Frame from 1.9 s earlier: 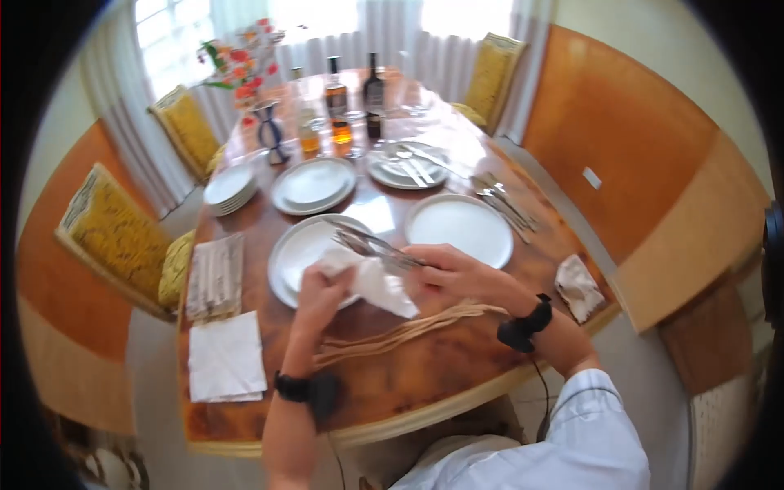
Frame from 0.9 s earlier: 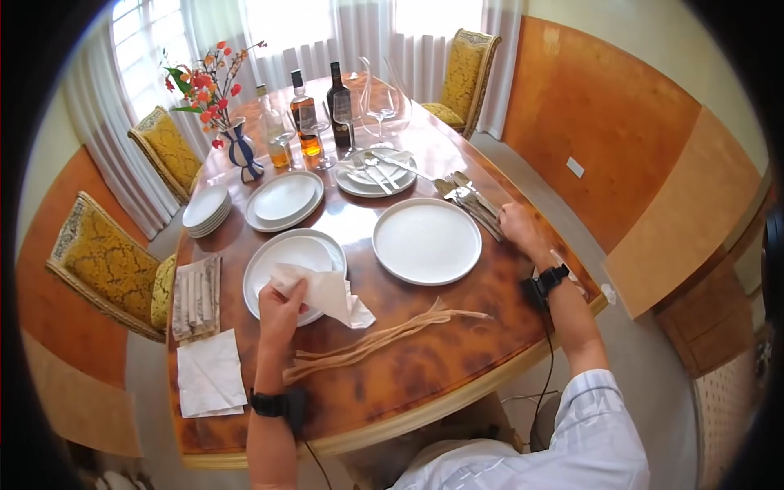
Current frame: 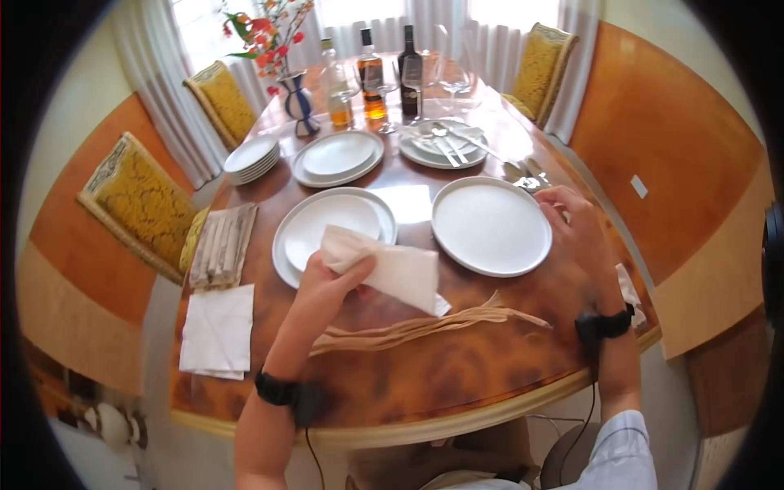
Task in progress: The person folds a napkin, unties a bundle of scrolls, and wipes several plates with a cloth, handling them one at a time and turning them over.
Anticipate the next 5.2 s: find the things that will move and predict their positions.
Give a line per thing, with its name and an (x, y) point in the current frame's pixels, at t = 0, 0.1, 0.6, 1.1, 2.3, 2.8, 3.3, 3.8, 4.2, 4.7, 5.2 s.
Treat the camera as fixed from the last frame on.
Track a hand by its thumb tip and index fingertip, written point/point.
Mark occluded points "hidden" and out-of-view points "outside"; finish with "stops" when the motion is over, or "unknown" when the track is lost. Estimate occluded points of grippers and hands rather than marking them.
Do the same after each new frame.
white paper napkin: (392, 268) (391, 268) (392, 279) (411, 288) (385, 302) (388, 302) (404, 284) (417, 276) (404, 280) (394, 276) (400, 280)
left hand: (370, 260)/(371, 257) (368, 261)/(372, 252) (345, 256)/(364, 252) (366, 257)/(380, 251) (346, 259)/(351, 256) (345, 247)/(346, 257) (350, 245)/(358, 241) (376, 267)/(375, 255) (366, 258)/(364, 255) (353, 248)/(354, 241) (356, 254)/(366, 244)
right hand: (542, 208)/(539, 198) (504, 231)/(495, 214) (440, 284)/(439, 288) (458, 267)/(460, 263) (436, 303)/(434, 302) (437, 300)/(440, 294) (448, 263)/(446, 265) (452, 254)/(451, 256) (451, 259)/(445, 256) (455, 282)/(433, 234) (458, 275)/(434, 255)

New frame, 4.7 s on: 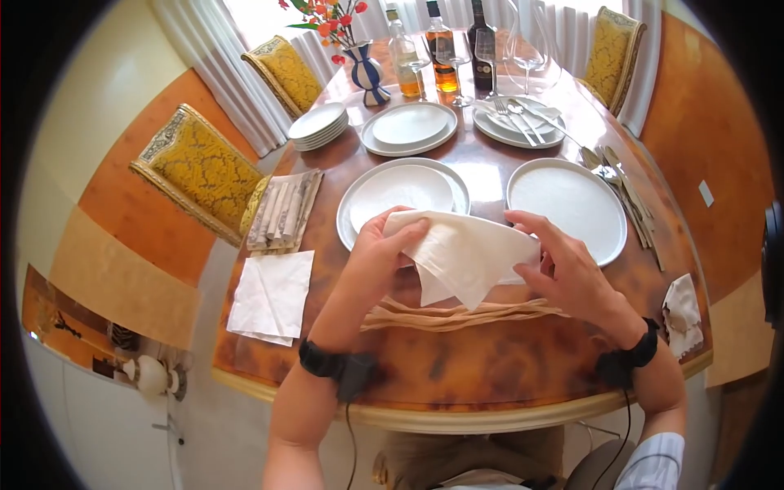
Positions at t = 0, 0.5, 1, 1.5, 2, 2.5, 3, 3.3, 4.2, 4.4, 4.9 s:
white paper napkin: (466, 255) (471, 259) (499, 288) (498, 302) (496, 306) (495, 306) stops
left hand: (423, 220)/(425, 214) (427, 227)/(437, 217) (464, 258)/(467, 250) (469, 277)/(471, 265) (472, 292)/(472, 280) (465, 277)/(467, 271) (462, 273)/(464, 268) (467, 279)/(466, 271) (470, 283)/(467, 274) stops
right hand: (529, 269)/(511, 213) (533, 262)/(510, 237) (533, 233)/(531, 249) (524, 254)/(529, 261) (515, 271)/(517, 273) (515, 272)/(517, 273) (513, 276)/(518, 274) (513, 282)/(518, 277) stops

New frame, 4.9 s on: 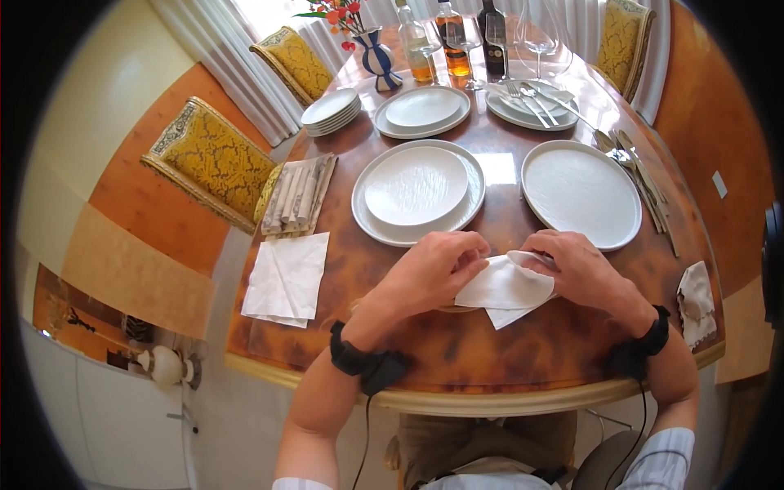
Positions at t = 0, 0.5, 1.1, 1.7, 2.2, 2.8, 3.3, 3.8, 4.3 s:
left hand: (482, 264)/(484, 253) (482, 266)/(486, 254) (485, 269)/(486, 255) (487, 270)/(487, 256) (487, 278)/(487, 263) stops

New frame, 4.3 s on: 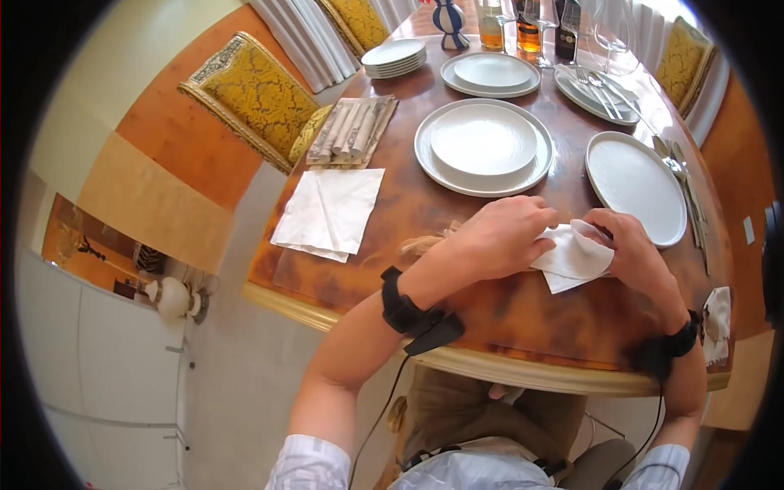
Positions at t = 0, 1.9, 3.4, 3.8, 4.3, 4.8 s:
white paper napkin: (572, 256) (560, 255) (569, 209) (553, 203) (529, 169) (330, 209)
right hand: (584, 237)/(587, 227) (592, 238)/(592, 236) (609, 202)/(605, 213) (601, 215)/(605, 219) (616, 197)/(613, 195) (615, 205)/(615, 204)

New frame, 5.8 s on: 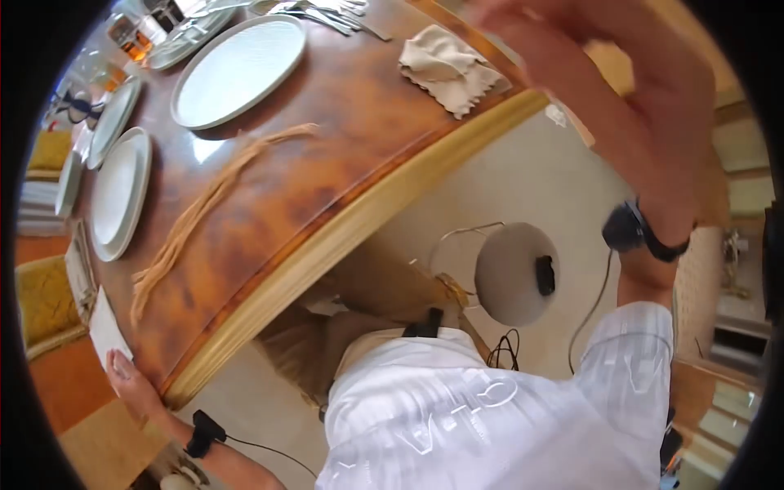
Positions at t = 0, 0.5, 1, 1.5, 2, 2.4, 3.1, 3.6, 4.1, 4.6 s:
silver fork, spoon and knife: (194, 31) (194, 31) (194, 31) (194, 31) (194, 31) (194, 31) (198, 23) (196, 24) (186, 29) outside
left hand: (117, 354)/(110, 351) (120, 354)/(114, 353) (116, 351)/(111, 351) (152, 175)/(152, 174) (177, 183)/(177, 183) (174, 179)/(176, 179) (165, 173)/(171, 172) stops
right hand: (495, 19)/(479, 10) (446, 164)/(443, 151) (440, 137)/(435, 142) (168, 72)/(183, 69) (182, 92)/(194, 89) (191, 85)/(201, 82) (220, 9)/(225, 2) (198, 27)/(213, 13) (182, 37)/(201, 23) outside

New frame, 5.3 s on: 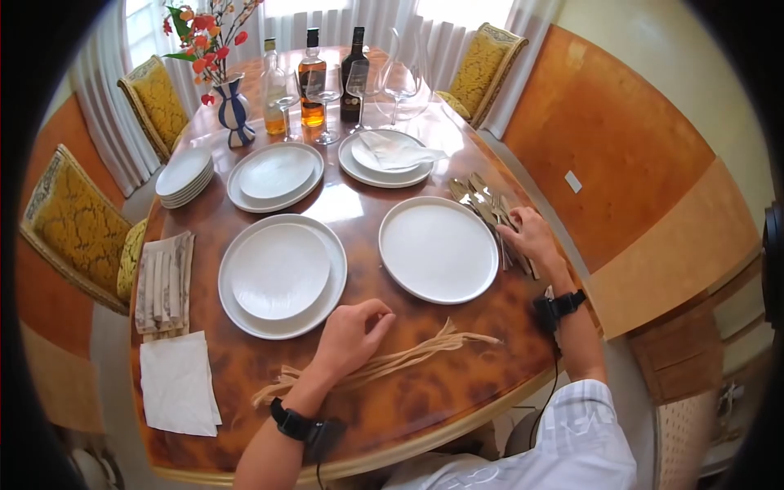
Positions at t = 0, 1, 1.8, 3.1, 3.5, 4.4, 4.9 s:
white paper napkin: (396, 152) (396, 152) (393, 152) (390, 314) (384, 334) (420, 296) (384, 387)
left hand: (391, 318)/(387, 318) (391, 318)/(387, 318) (390, 317)/(386, 315) (381, 327)/(371, 305) (369, 336)/(372, 316) (388, 330)/(386, 308) (358, 307)/(358, 300)
right hand: (501, 229)/(512, 217) (504, 235)/(510, 220) (427, 153)/(437, 158) (436, 302)/(415, 290) (423, 322)/(415, 327) (475, 242)/(454, 234) (400, 438)/(398, 429)

